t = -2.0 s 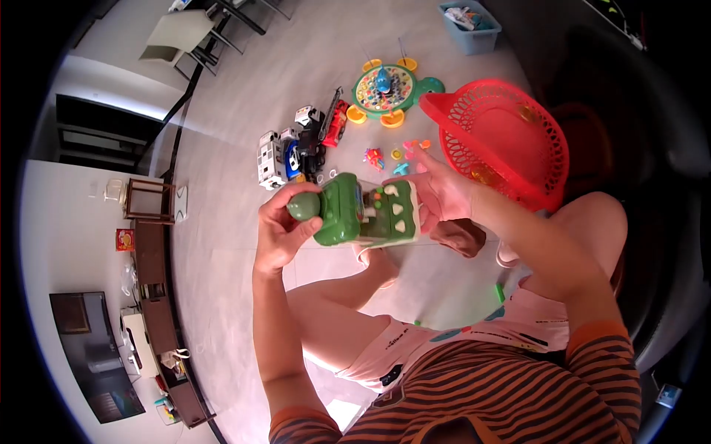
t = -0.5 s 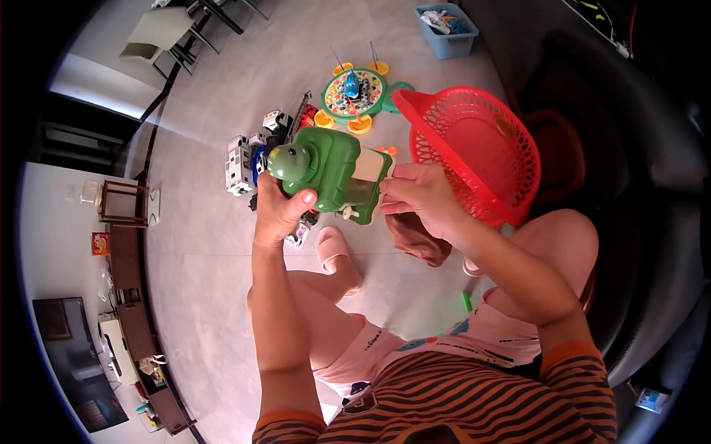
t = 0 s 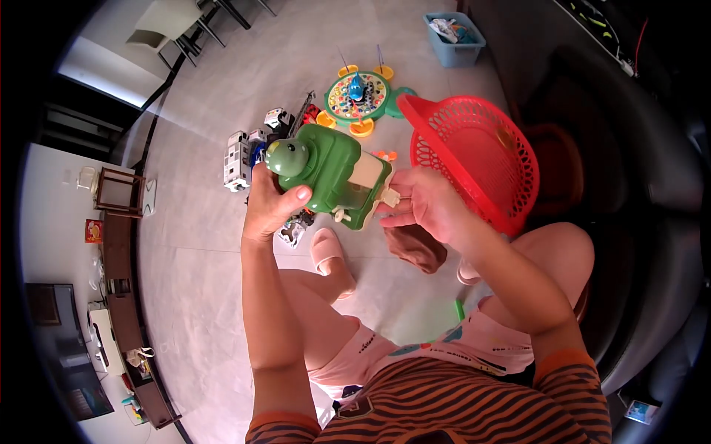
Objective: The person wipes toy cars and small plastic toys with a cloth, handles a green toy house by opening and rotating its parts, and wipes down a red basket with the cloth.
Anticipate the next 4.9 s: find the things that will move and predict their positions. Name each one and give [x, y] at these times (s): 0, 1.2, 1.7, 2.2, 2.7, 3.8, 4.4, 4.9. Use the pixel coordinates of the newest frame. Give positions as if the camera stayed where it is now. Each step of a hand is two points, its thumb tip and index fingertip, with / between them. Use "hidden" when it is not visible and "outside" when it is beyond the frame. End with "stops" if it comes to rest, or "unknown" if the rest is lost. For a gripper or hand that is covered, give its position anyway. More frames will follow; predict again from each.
green and cream toy house: [333, 174] [355, 131] [401, 112] [391, 132] [399, 137] [409, 163] [419, 159] [416, 155]
tiny red ball: hidden hidden hidden [337, 184] hidden [386, 267] [366, 256] [358, 251]
left hand: [311, 187]/[308, 157] [354, 172]/[341, 151] [364, 181]/[320, 118] [301, 153]/[334, 151] [321, 159]/[346, 141] [330, 179]/[340, 182] [384, 319]/[388, 322] [366, 249]/[352, 251]
right hand: [396, 169]/[379, 184] [384, 182]/[384, 137] [392, 168]/[415, 107] [384, 169]/[402, 139] [394, 164]/[395, 146] [425, 141]/[415, 126] [428, 146]/[416, 134] [425, 165]/[420, 148]

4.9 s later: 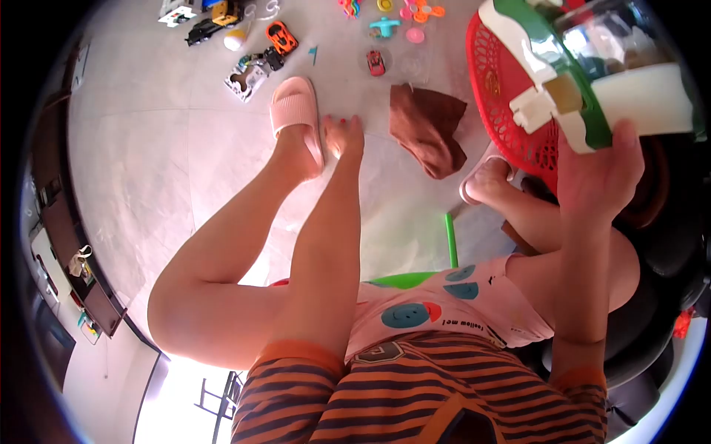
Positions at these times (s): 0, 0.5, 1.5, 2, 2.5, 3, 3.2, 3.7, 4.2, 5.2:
green and cream toy house: [600, 78] [597, 58] hidden hidden hidden hidden hidden [184, 160] [202, 148] [196, 161]
red plastic basket: [509, 111] [509, 111] [509, 111] [509, 111] [509, 111] [509, 111] [509, 111] [509, 111] [509, 111] [602, 50]
left hand: [354, 119]/[332, 117] [338, 75]/[333, 75] unknown
right hand: [623, 119]/[601, 70] [603, 107]/[596, 68] [695, 270]/[659, 112] [660, 328]/[667, 129] [615, 336]/[678, 134] [535, 232]/[636, 93] [547, 111]/[534, 53] [431, 162]/[438, 137] [543, 91]/[569, 47] unknown

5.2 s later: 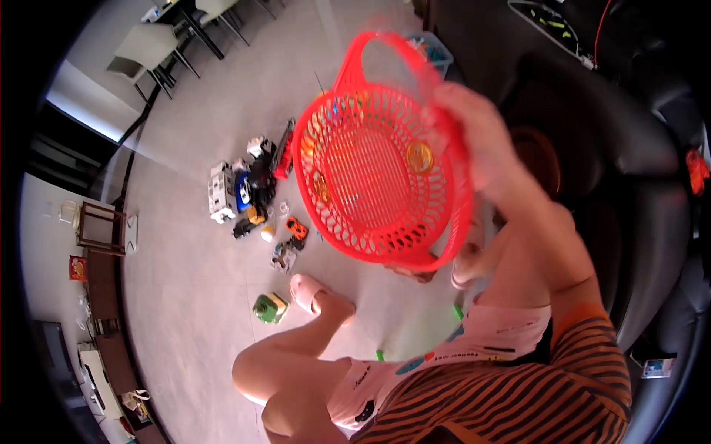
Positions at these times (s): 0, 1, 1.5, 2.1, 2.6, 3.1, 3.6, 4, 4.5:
red plastic basket: [375, 172] [315, 194] [310, 205] [355, 185] [402, 168] [418, 154] [412, 147] [420, 129] [416, 129]
brown cloth: [413, 274] [413, 274] [420, 247] [367, 198] [379, 130] [368, 154] [356, 196] [350, 163] [381, 120]
left hand: outside [229, 227]/[236, 247] [232, 220]/[236, 224] [309, 221]/[300, 239] [324, 277]/[302, 285] [339, 269]/[326, 282] [361, 318]/[342, 324] [371, 340]/[340, 345] [366, 313]/[327, 341]
right hand: [425, 95]/[419, 107] [410, 224]/[429, 209] [423, 247]/[428, 233] [383, 188]/[373, 160] [402, 129]/[392, 106] [397, 153]/[386, 134] [385, 194]/[373, 179] [388, 182]/[376, 168] [414, 133]/[398, 109]

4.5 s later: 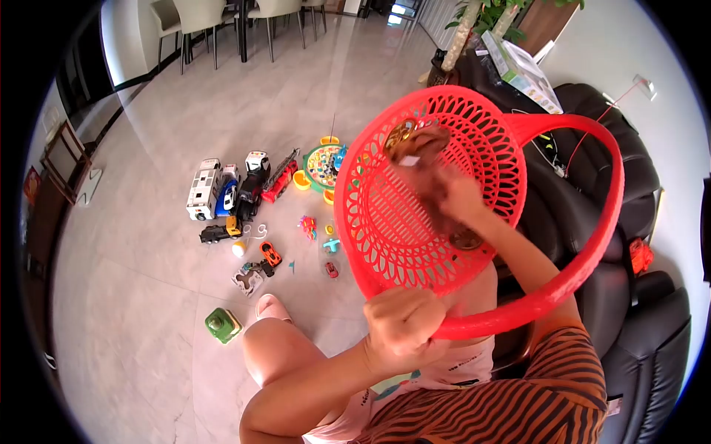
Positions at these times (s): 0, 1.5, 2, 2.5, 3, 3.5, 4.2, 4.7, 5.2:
red plastic basket: [431, 194] [450, 200] [450, 213] [454, 218] [466, 214] [473, 212] [473, 187] [474, 199] [411, 167]
brown cloth: [428, 178] [469, 220] [454, 233] [437, 193] [401, 193] [415, 277] [442, 206] [535, 106] [496, 149]
left hand: [453, 301]/[421, 324] [420, 259]/[406, 271] [414, 253]/[408, 257] [394, 235]/[384, 251] [386, 217]/[369, 248] [376, 212]/[373, 250] [378, 215]/[380, 201] [377, 223]/[379, 260] [445, 278]/[442, 276]
right hand: [440, 197]/[435, 174] [494, 235]/[494, 213] [462, 220]/[451, 200] [414, 205]/[415, 179] [390, 194]/[383, 169] [423, 284]/[411, 270] [429, 243]/[432, 222] [543, 91]/[536, 78] [502, 155]/[489, 142]

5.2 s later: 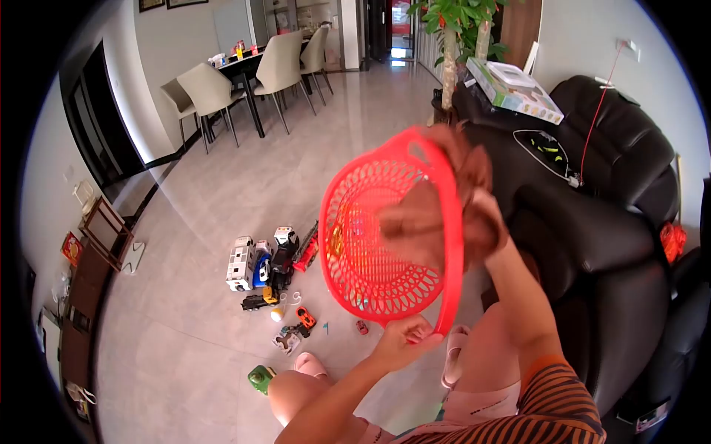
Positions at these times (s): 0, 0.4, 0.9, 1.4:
red plastic basket: [387, 239] [368, 326] [375, 296] [362, 285]
brown cloth: [444, 211] [387, 275] [393, 253] [408, 283]
left hand: [430, 332]/[429, 331] [398, 301]/[401, 297] [419, 316]/[407, 301] [409, 314]/[398, 299]
right hand: [463, 210]/[448, 200] [383, 292]/[366, 259] [400, 250]/[398, 229] [392, 273]/[392, 258]

